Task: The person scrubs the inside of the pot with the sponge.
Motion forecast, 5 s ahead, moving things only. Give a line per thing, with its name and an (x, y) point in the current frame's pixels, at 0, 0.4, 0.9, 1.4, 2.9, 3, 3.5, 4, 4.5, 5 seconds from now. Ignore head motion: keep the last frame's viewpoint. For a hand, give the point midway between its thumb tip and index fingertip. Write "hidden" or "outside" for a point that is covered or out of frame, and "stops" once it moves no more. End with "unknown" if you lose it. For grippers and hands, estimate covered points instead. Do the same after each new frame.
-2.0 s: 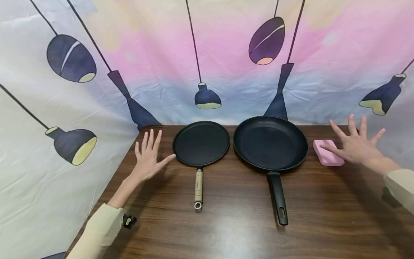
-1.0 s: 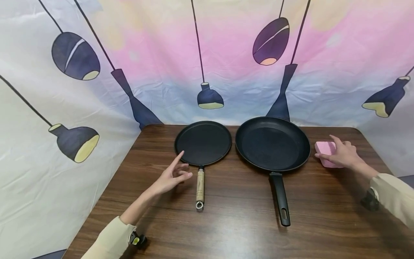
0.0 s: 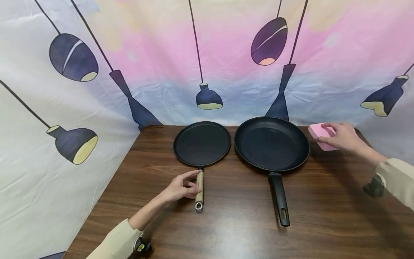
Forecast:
pink sponge: (324, 137) (305, 131) (272, 130) (244, 131) (215, 144) (214, 144) (210, 149) (202, 151) (190, 152) (192, 154)
right hand: (317, 133) (299, 128) (265, 127) (237, 129) (209, 148) (209, 149) (201, 153) (194, 156) (183, 155) (187, 156)

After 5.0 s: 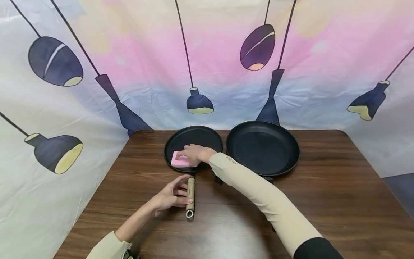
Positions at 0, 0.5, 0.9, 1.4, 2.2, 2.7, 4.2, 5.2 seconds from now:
pink sponge: (183, 159) (198, 160) (200, 160) (188, 161) (175, 146) (178, 140) (206, 136) (201, 152)
right hand: (178, 162) (197, 158) (198, 159) (183, 165) (170, 149) (172, 141) (199, 140) (197, 157)

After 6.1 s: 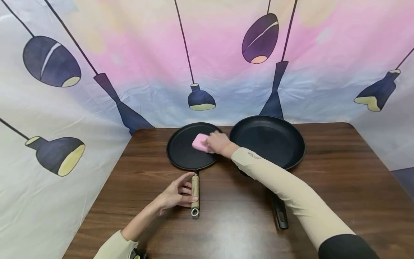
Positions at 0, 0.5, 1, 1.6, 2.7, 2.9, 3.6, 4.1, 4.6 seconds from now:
pink sponge: (202, 143) (208, 137) (194, 156) (202, 137) (196, 158) (196, 157) (204, 132) (191, 153) (189, 149)
right hand: (200, 147) (204, 143) (193, 160) (199, 141) (195, 161) (195, 159) (200, 136) (189, 157) (187, 153)

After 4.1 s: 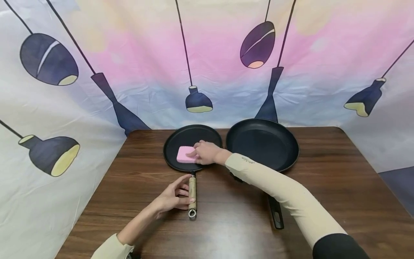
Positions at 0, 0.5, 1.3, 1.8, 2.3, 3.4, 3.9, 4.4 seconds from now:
pink sponge: (188, 155) (186, 151) (190, 141) (183, 158) (187, 136) (175, 151) (180, 137) (174, 150)
right hand: (186, 158) (183, 155) (188, 144) (182, 160) (182, 140) (172, 155) (175, 142) (171, 153)

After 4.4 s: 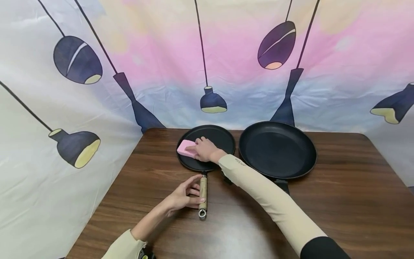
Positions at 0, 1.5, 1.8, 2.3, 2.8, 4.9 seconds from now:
pink sponge: (188, 149) (240, 142) (256, 135) (264, 144) (263, 138) (308, 167)
left hand: (198, 188) (200, 183) (207, 177) (247, 189) (284, 203) (287, 202)
right hand: (184, 152) (240, 142) (254, 136) (260, 144) (258, 141) (292, 171)

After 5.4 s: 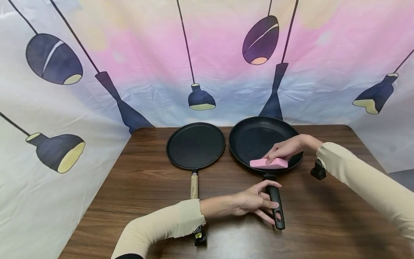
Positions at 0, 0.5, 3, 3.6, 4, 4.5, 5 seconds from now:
pink sponge: (268, 163) (245, 153) (295, 147) (256, 135) (248, 140) (250, 153) (252, 154)
right hand: (260, 163) (238, 151) (287, 145) (250, 136) (241, 142) (244, 156) (246, 156)

